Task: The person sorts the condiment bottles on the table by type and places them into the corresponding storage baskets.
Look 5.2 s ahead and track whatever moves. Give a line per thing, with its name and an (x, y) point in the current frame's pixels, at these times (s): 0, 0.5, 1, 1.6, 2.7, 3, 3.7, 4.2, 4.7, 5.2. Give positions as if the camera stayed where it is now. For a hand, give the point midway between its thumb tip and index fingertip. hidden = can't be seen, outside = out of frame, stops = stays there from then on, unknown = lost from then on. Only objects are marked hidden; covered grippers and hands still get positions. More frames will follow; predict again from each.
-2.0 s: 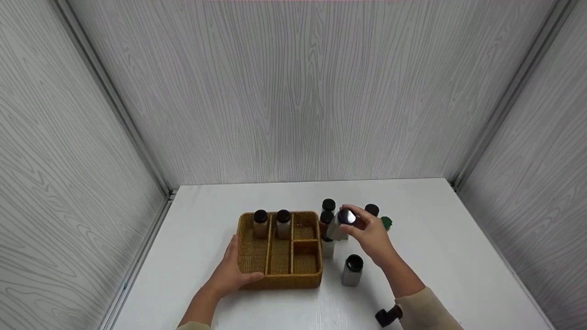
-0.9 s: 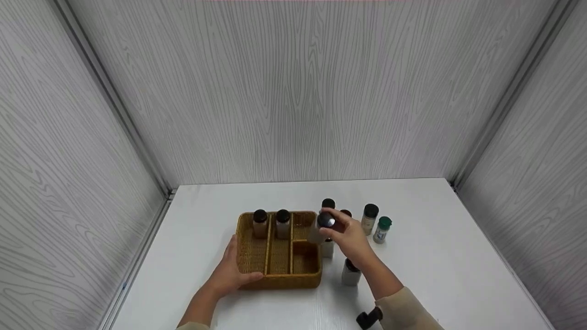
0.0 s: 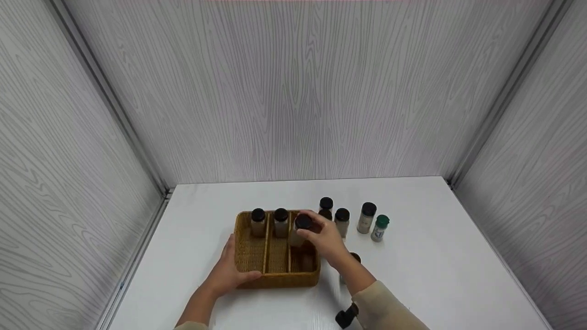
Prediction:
black-capped spice jar with pale contents: (299, 230) (287, 230) (269, 228) (257, 234) stops
right hand: (294, 217) (283, 216) (264, 215) (250, 222) (252, 217) (252, 218) stops

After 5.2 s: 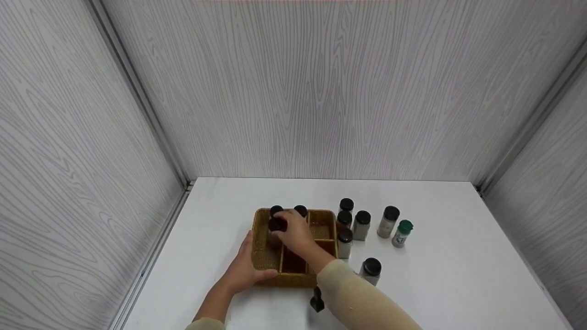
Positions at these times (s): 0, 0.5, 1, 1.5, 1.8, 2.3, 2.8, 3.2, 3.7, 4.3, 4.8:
right hand: (269, 219) (272, 219) (278, 220) (298, 223) (317, 224) (332, 230) (350, 239) (356, 249) (360, 258) stops

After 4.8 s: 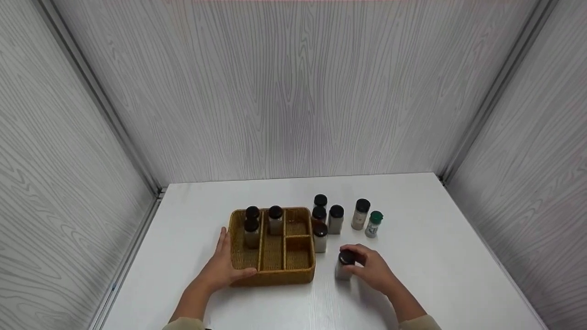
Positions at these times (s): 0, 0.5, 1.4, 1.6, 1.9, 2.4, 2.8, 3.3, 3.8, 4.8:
black-capped spice jar with grayish contents: (344, 265) (343, 265) (341, 262) (340, 259) (338, 255) (335, 249) (333, 247) (325, 243) (312, 239) (289, 238)
right hand: (338, 252) (337, 252) (336, 249) (335, 247) (333, 242) (330, 234) (328, 232) (320, 228) (306, 223) (280, 223)

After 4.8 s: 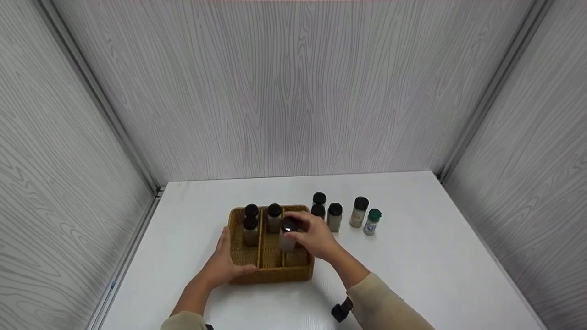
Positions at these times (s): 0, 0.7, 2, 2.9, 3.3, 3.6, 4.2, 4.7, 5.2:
black-capped spice jar with grayish contents: (288, 235) (275, 234) stops
right hand: (280, 220) (267, 219) (266, 217) (265, 219) (265, 220) (265, 218) (265, 217) (267, 217) (271, 216)

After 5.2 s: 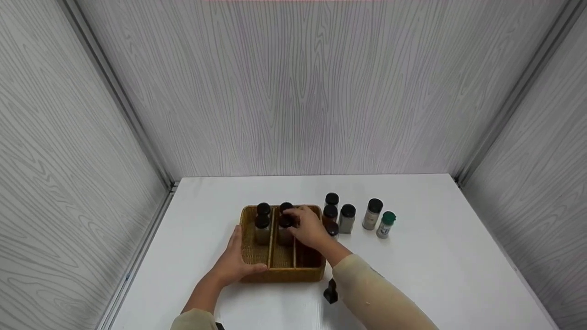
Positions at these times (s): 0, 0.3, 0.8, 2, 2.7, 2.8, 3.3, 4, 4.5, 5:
right hand: (282, 216) (283, 216) (292, 216) (321, 221) stops

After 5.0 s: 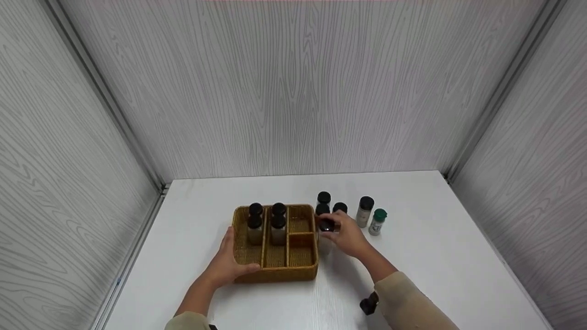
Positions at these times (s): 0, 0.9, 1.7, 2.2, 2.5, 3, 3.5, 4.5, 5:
black-capped spice jar with white contents: (326, 235) (324, 226) (308, 227) (297, 229) (289, 232) (279, 232) (267, 232) (254, 241) (254, 241)
right hand: (316, 222) (314, 213) (298, 215) (286, 216) (278, 218) (268, 219) (256, 219) (244, 228) (245, 229)

